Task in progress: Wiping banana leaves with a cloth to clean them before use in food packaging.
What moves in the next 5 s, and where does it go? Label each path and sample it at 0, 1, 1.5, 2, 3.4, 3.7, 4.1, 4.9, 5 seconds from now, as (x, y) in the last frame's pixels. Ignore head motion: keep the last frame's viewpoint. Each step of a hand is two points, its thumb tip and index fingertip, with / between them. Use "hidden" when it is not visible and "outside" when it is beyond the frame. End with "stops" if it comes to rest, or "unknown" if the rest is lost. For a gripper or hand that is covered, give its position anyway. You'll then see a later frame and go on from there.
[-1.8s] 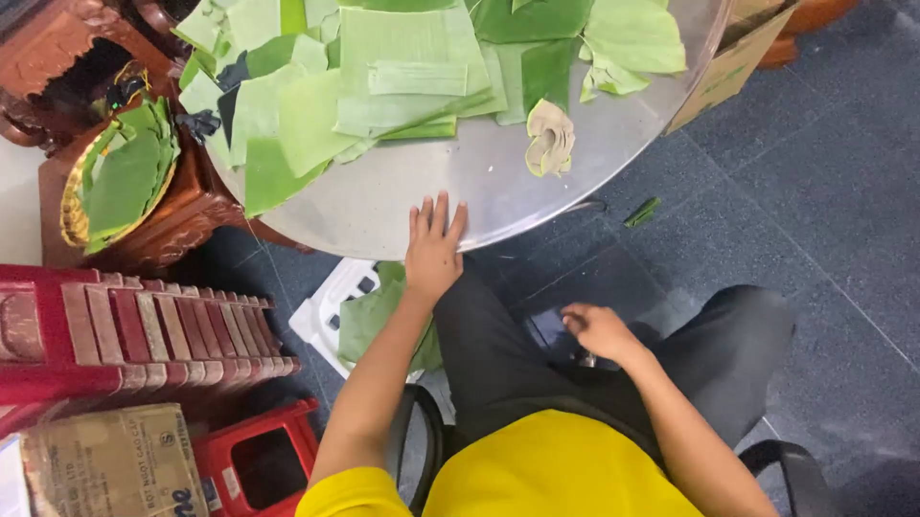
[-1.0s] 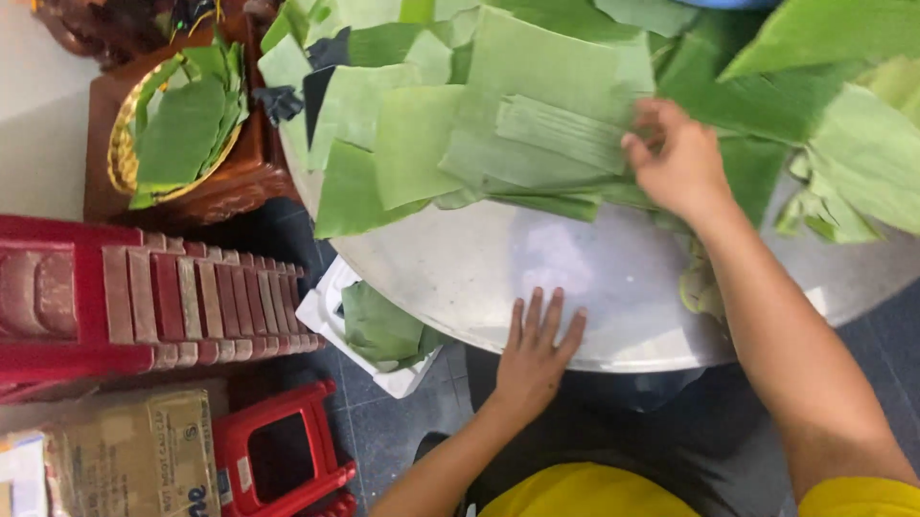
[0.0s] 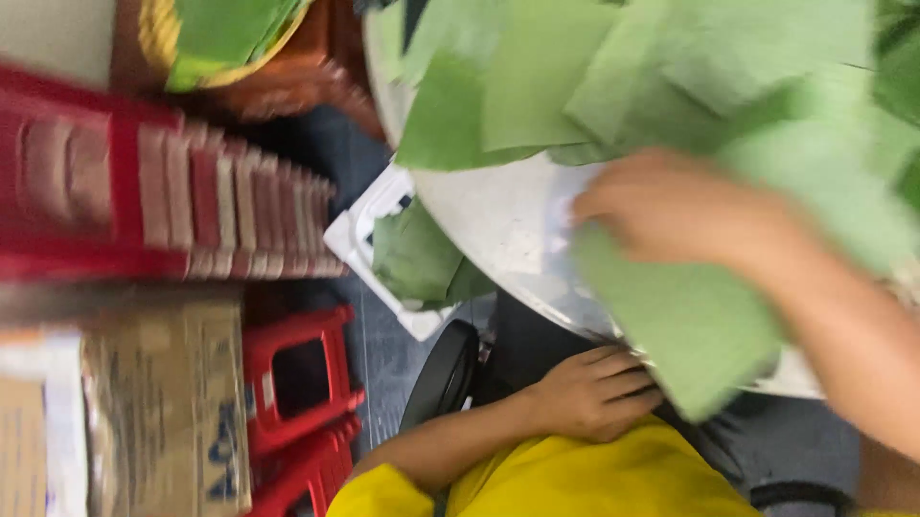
beige cloth with green trim: (795, 276) (671, 245) (650, 249) (639, 194) (595, 272) (686, 289) (612, 289) (881, 258) outside
small square banana leaf: (687, 302) (643, 238) (673, 250) (667, 264) (671, 242) (686, 251) (705, 278) (717, 289) (707, 292)
left hand: (644, 411)/(659, 395) (618, 359)/(618, 346) (615, 349)/(616, 349) (619, 349)/(616, 353) (597, 347)/(589, 328) (607, 351)/(603, 330) (620, 360)/(616, 349) (606, 328)/(615, 329) (569, 289)/(571, 297)
right hand: (629, 223)/(577, 223) (655, 284)/(650, 260) (646, 266)/(631, 243) (636, 220)/(615, 208) (649, 317)/(633, 319) (696, 294)/(680, 275) (622, 300)/(606, 286) (903, 274)/(901, 237) outside

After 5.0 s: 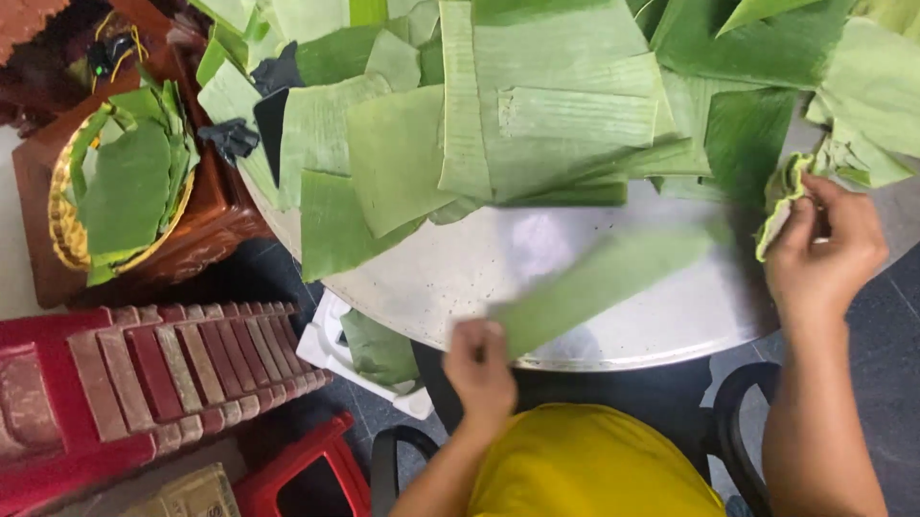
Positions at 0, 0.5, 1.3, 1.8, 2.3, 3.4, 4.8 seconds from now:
beige cloth with green trim: (785, 204) (721, 238) (629, 265) (645, 215) (640, 211) (696, 217) (696, 217)
small square banana leaf: (601, 287) (571, 275) (569, 270) (564, 270) (590, 293) (251, 370) (349, 341)
large tapered banana leaf: (568, 101) (568, 101) (568, 101) (568, 101) (568, 101) (567, 100) (549, 292)
narrow banana leaf strip: (576, 115) (576, 115) (576, 115) (576, 115) (576, 115) (576, 115) (576, 239)
left hand: (492, 331)/(497, 336) (533, 366)/(527, 354) (560, 375)/(563, 364) (559, 372)/(581, 356) (545, 378)/(564, 356) (208, 427)/(208, 429) (521, 271)/(532, 246)
right hand: (800, 205)/(791, 178) (727, 251)/(723, 244) (643, 290)/(628, 280) (648, 221)/(632, 219) (648, 240)/(631, 236) (578, 203)/(560, 181) (601, 297)/(603, 294)

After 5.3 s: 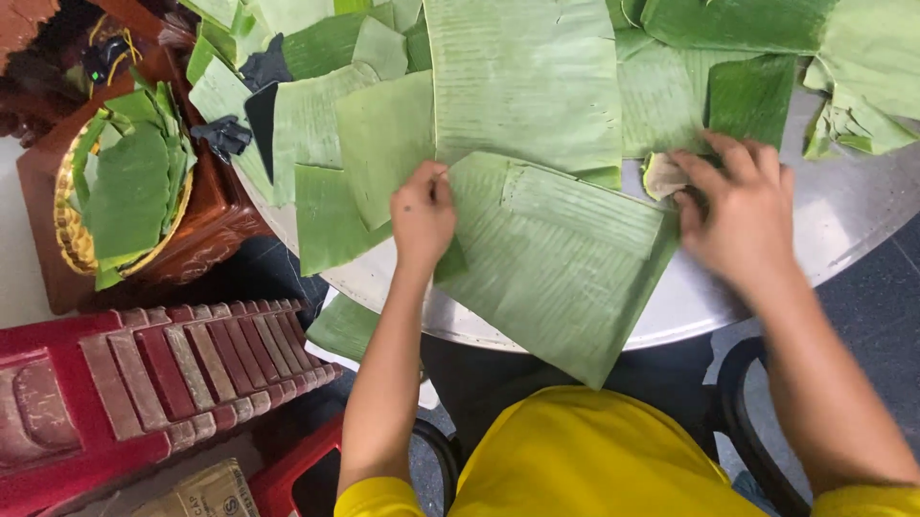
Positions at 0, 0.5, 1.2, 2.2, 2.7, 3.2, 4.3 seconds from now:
beige cloth with green trim: (670, 178) (877, 159) (596, 313) (755, 196) (784, 226) (683, 172) (626, 221)
large tapered banana leaf: (553, 261) (543, 203) (600, 214) (666, 200) (664, 196) (666, 198) (669, 271)
narrow banana leaf strip: (575, 208) (503, 173) (580, 122) stops
left hand: (439, 180)/(449, 181) (440, 287)/(415, 287) (518, 247)/(528, 224) (636, 298)/(640, 284) (650, 300)/(634, 287) (647, 305)/(635, 291) (601, 334)/(540, 240)
right hand: (688, 195)/(673, 155) (914, 135)/(874, 146) (621, 330)/(603, 313) (756, 211)/(746, 192) (790, 249)/(785, 219) (686, 191)/(677, 179) (625, 231)/(618, 213)

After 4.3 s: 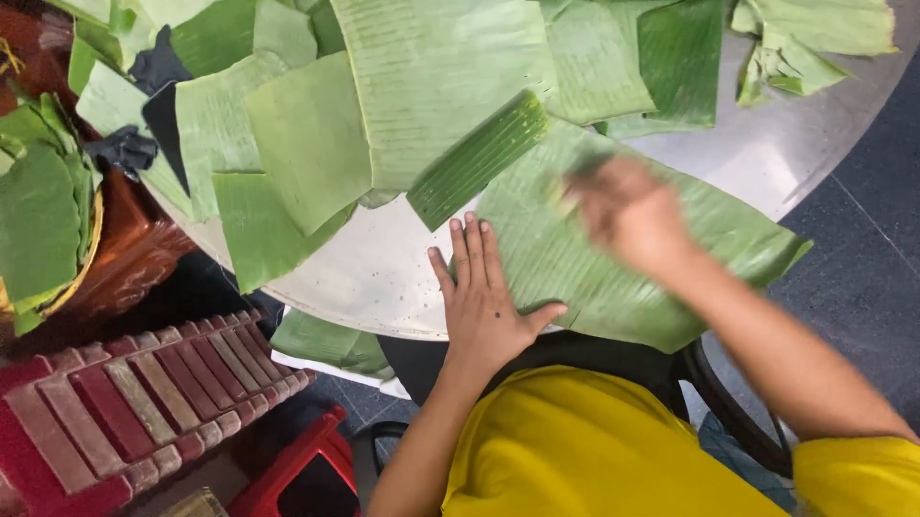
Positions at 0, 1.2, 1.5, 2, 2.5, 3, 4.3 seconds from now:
beige cloth with green trim: (571, 195) (494, 234) (551, 138) (555, 143) (500, 267) (576, 287) (561, 199)
large tapered banana leaf: (621, 241) (611, 225) (602, 241) (608, 245) (603, 223) (605, 223) (503, 166)
narrow banana leaf strip: (477, 159) (477, 159) (483, 133) outside stops
left hand: (563, 312)/(488, 225) (517, 273)/(458, 240) (526, 284)/(453, 235) (541, 296)/(450, 231) (474, 279)/(449, 229) (490, 280)/(456, 234) (391, 211)/(388, 197)
right hand: (574, 204)/(564, 187) (517, 237)/(510, 231) (559, 156)/(549, 139) (556, 176)/(565, 174) (535, 276)/(505, 283) (598, 277)/(569, 285) (576, 206)/(563, 187)

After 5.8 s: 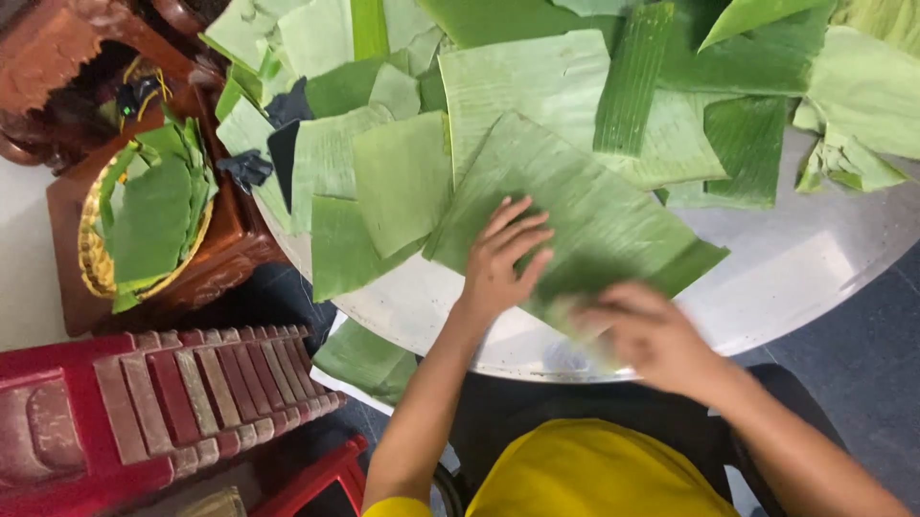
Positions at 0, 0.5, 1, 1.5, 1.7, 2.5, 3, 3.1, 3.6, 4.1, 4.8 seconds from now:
beige cloth with green trim: (581, 322) (787, 208) (788, 205) (553, 289) (662, 189) (625, 214) (484, 284) (466, 295) (471, 192) (613, 234) (673, 246)
large tapered banana leaf: (568, 220) (619, 274) (555, 207) (544, 216) (538, 215) (570, 286) (567, 288) (567, 284) (567, 299) (563, 290) (573, 222)
left hand: (559, 259)/(559, 235) (568, 334)/(567, 335) (433, 210)/(419, 216) (575, 355)/(570, 336) (561, 346)/(570, 319) (560, 388)/(566, 360) (562, 391)/(556, 356) (558, 389)/(555, 357) (560, 387)/(555, 355) (541, 363)/(559, 327) (633, 377)/(610, 338)
right hand: (619, 322)/(590, 319) (806, 230)/(798, 194) (803, 226)/(795, 191) (575, 279)/(556, 284) (688, 198)/(662, 180) (646, 234)/(629, 226) (521, 255)/(503, 271) (491, 270)/(467, 281) (496, 182)/(476, 193) (645, 238)/(626, 218) (702, 253)/(684, 221)

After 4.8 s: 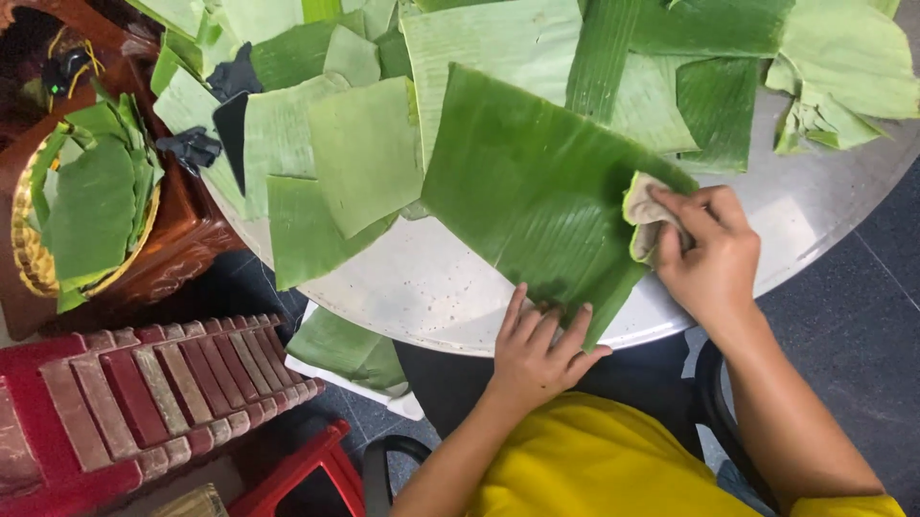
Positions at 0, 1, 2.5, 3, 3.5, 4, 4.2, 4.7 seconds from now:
beige cloth with green trim: (650, 215) (525, 282) (767, 176) (789, 184) (789, 184) (622, 243) (553, 291) (551, 275)
large tapered banana leaf: (546, 194) (561, 185) (288, 274) (310, 354) (343, 351) stops
pale rectangular banana leaf: (492, 46) (492, 46) (492, 46) (495, 115) (520, 215) (537, 227) (546, 227) (549, 225)
left hand: (612, 352)/(587, 314) (490, 252)/(501, 209) (192, 410)/(180, 409) (270, 422)/(266, 413) (408, 345)/(409, 333) (598, 372)/(585, 329) (570, 368)/(566, 353) (573, 365)/(569, 351)
right hand: (677, 222)/(660, 189) (533, 294)/(527, 292) (787, 193)/(762, 177) (523, 227)/(502, 197) (665, 269)/(640, 242) (645, 279)/(643, 247) (577, 300)/(562, 282) (575, 276)/(553, 268)

